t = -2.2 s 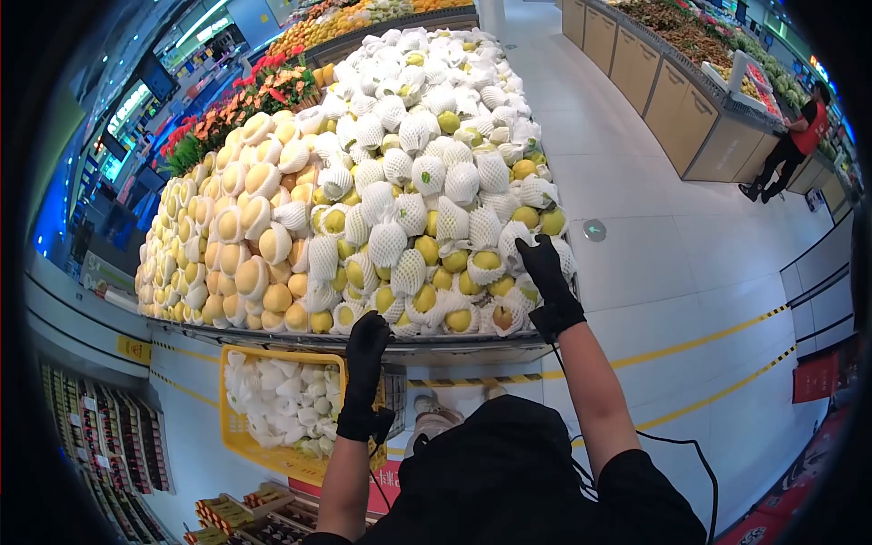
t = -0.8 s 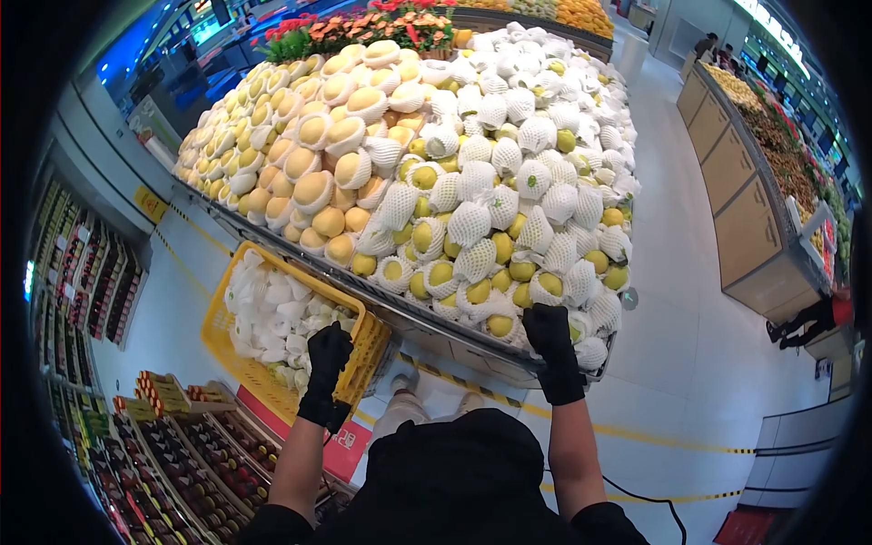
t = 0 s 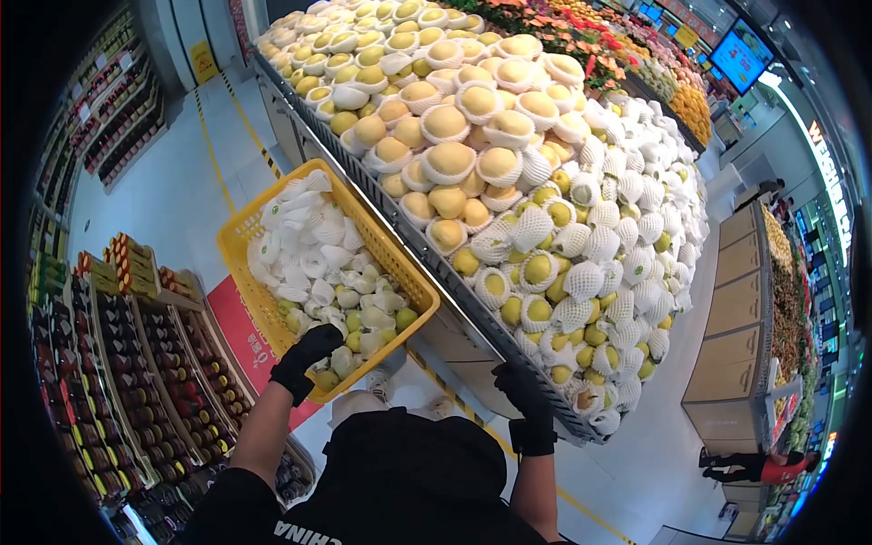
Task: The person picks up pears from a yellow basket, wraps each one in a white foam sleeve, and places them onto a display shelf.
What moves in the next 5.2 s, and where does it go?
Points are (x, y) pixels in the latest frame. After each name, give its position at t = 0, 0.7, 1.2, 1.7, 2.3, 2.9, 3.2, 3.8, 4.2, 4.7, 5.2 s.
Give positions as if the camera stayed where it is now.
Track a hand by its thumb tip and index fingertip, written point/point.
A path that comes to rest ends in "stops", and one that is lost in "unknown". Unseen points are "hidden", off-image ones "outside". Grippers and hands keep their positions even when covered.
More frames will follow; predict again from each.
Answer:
white foam net sleeve: hidden hidden hidden hidden (314, 247) (414, 301) (425, 312) (480, 336) (542, 361) (570, 361) (582, 341)
left hand: (341, 340)/(339, 338) (334, 299)/(330, 295) (333, 262)/(325, 240) (324, 248)/(313, 236) (333, 250)/(329, 250) (391, 286)/(408, 288) (402, 287)/(423, 297) (463, 352)/(473, 332) (527, 378)/(534, 360) (555, 376)/(563, 359) (570, 334)/(580, 323)
right hand: (502, 381)/(497, 374) (466, 363)/(464, 363) (466, 367)/(465, 366) (466, 369)/(465, 367) (459, 363)/(459, 362) (431, 308)/(438, 301) (444, 315)/(451, 312) (507, 331)/(506, 333) (561, 361)/(556, 359) (588, 359)/(584, 355) (592, 347)/(591, 338)

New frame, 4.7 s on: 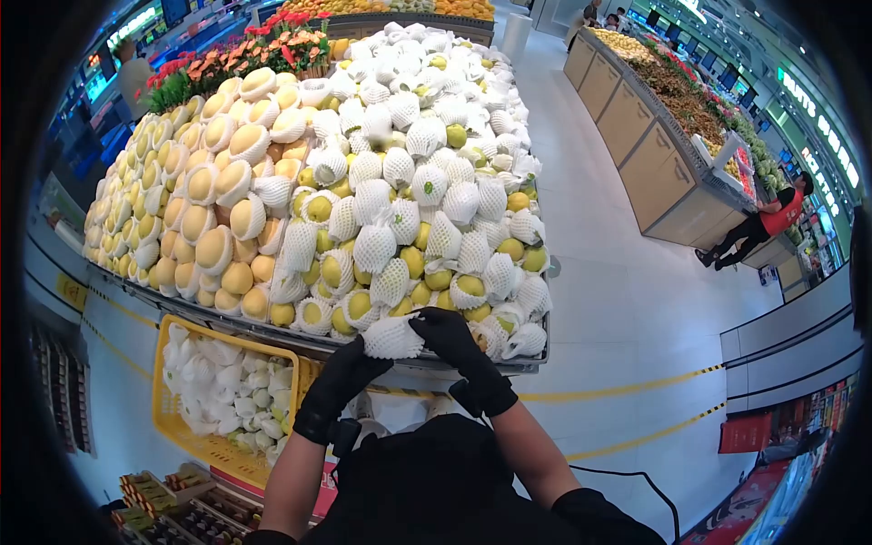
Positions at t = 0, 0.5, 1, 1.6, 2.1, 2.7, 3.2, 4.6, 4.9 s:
white foam net sleeve: (394, 338) (383, 315) (382, 317) (323, 306) (283, 330) (279, 434) (223, 453) (214, 468) (208, 467)
left hand: (386, 364)/(385, 341) (356, 322)/(359, 303) (361, 329)/(370, 315) (332, 336)/(325, 308) (301, 351)/(289, 326) (305, 444)/(297, 436) (235, 466)/(226, 453) (232, 487)/(213, 472) (225, 486)/(208, 472)
right hand: (410, 323)/(412, 318) (403, 309)/(401, 300) (398, 312)/(394, 299) (419, 315)/(416, 315) (428, 311)/(431, 320) (362, 352)/(380, 367) (281, 406)/(288, 411) (252, 382)/(248, 378) (258, 388)/(250, 379)

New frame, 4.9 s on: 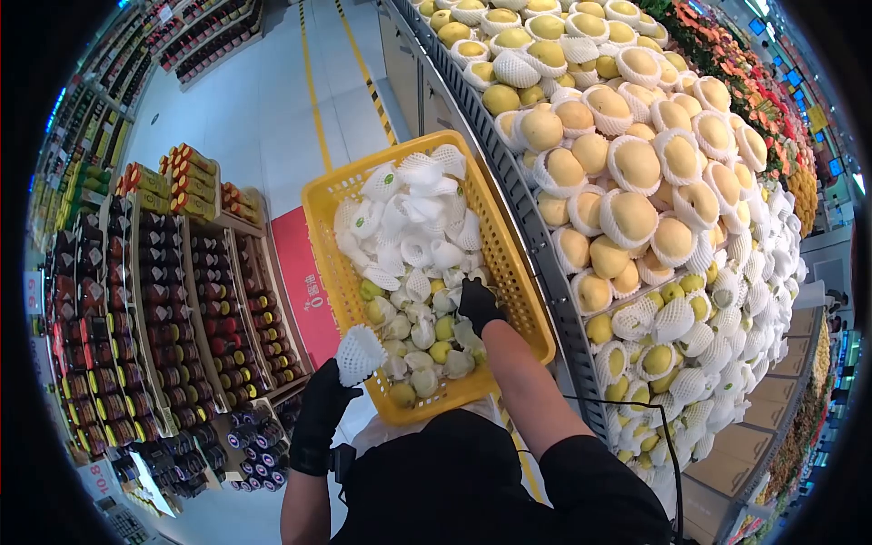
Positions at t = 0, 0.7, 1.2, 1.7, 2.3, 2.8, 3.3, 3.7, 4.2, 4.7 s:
white foam net sleeve: (360, 354) (417, 337) (536, 394) (612, 449) (643, 442) (653, 416) (667, 449) stops
green pear in thin paper: (470, 283) (515, 343) (614, 428) (636, 469) (668, 450) (695, 468) (686, 472) (687, 477) (687, 470) (674, 458)
left hand: (361, 394)/(354, 360) (402, 376)/(410, 346) (510, 407)/(517, 393) (592, 453)/(613, 439) (631, 438)/(642, 430) (647, 417)/(652, 411) (659, 440)/(670, 421) (655, 443)/(669, 422) (648, 438)/(663, 420) (655, 449)/(666, 431)
right hand: (463, 302)/(465, 286) (529, 346)/(507, 341) (623, 442)/(609, 418) (640, 480)/(631, 456) (673, 459)/(667, 437) (690, 479)/(698, 454) (666, 490)/(694, 458) (668, 493)/(697, 461) (668, 486)/(698, 454) (663, 479)/(692, 452)

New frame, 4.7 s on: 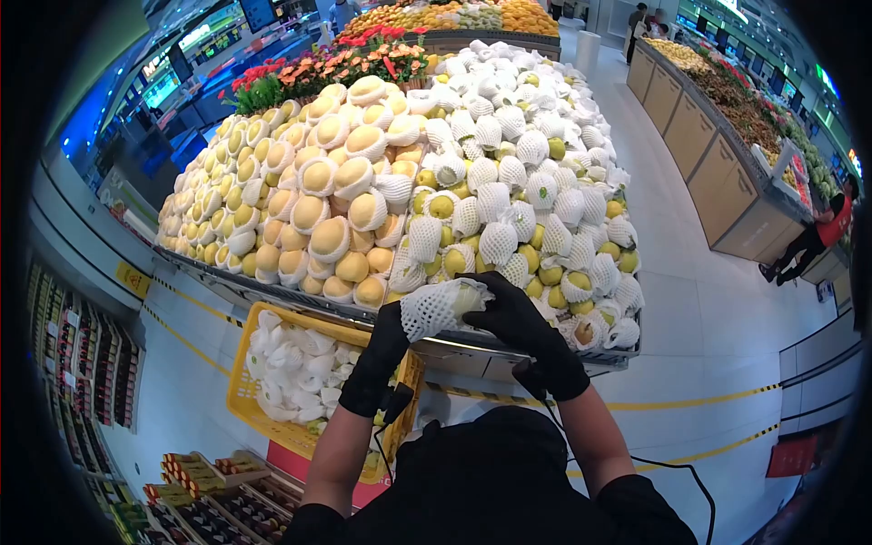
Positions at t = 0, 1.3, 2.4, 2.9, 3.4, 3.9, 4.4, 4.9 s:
white foam net sleeve: (432, 309) (443, 305) (531, 325) (543, 326) (547, 313) (535, 280) (495, 272) (485, 247)
green pear in thin paper: (465, 301) (451, 305) (533, 326) (545, 326) (549, 313) (535, 280) (495, 272) (485, 247)
left hand: (431, 318)/(435, 298) (426, 302)/(427, 285) (522, 313)/(528, 311) (539, 313)/(541, 310) (551, 306)/(547, 298) (524, 273)/(534, 272) (497, 293)/(479, 267) (453, 282)/(437, 253)
right hand: (464, 323)/(467, 280) (477, 309)/(479, 304) (551, 326)/(549, 321) (561, 325)/(559, 322) (567, 309)/(563, 306) (551, 298)/(546, 287) (514, 278)/(500, 278) (483, 249)/(483, 238)

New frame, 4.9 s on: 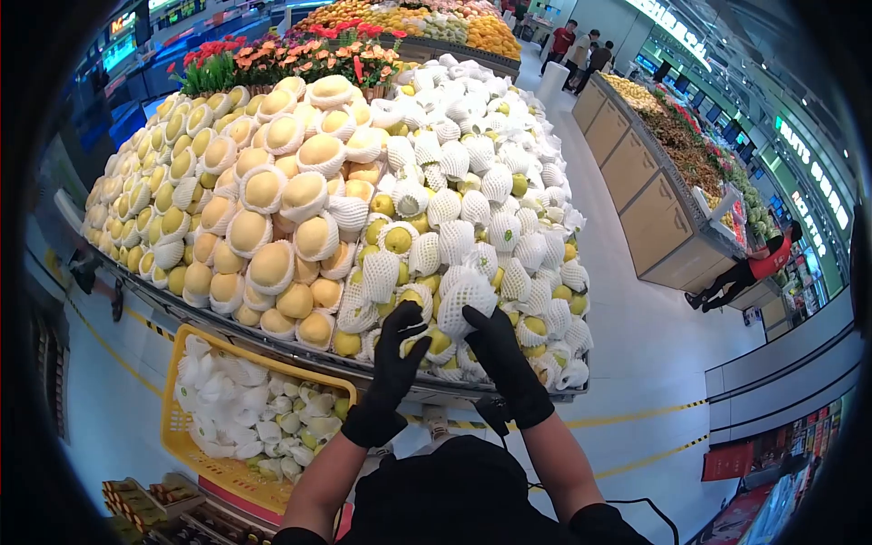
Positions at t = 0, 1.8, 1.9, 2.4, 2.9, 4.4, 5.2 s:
white foam net sleeve: (466, 305) (430, 174) stops
green pear in thin paper: (466, 305) (430, 174) stops
left hand: (430, 341)/(412, 308) (323, 351)/(331, 345) (318, 357)/(326, 352) (305, 393)/(312, 392) (325, 430)/(334, 428) (311, 509)/(311, 504) (304, 483)/(298, 473)
right hand: (467, 310)/(461, 293) (470, 244)/(477, 248) (473, 278)/(477, 284) (463, 379)/(467, 396) (482, 393)/(483, 398) (470, 420)/(468, 427) (373, 444)/(373, 445)

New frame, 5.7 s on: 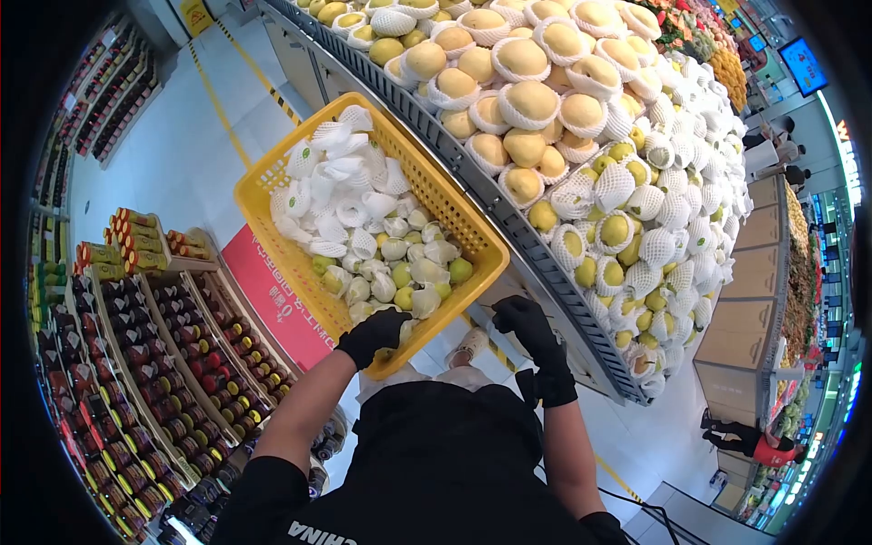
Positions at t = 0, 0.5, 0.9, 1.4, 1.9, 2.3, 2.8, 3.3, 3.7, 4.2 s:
green pear in thin paper: (405, 328) (398, 293) (452, 269) (507, 273) (529, 279) (523, 262) (519, 249) (559, 263) (545, 266) (538, 255)
left hand: (404, 336)/(408, 322) (401, 312)/(405, 278) (462, 303)/(448, 240) (478, 301)/(463, 245) (508, 302)/(507, 243) (524, 280)/(520, 245) (537, 277)/(515, 226) (532, 286)/(522, 238) (529, 272)/(525, 248) (537, 283)/(522, 243)
right hand: (501, 306)/(496, 311) (492, 306)/(486, 305) (480, 286)/(464, 273) (506, 295)/(512, 255) (526, 302)/(539, 254) (534, 286)/(548, 249) (538, 280)/(551, 249) (551, 287)/(549, 256) (548, 283)/(552, 241) (543, 268)/(550, 236)

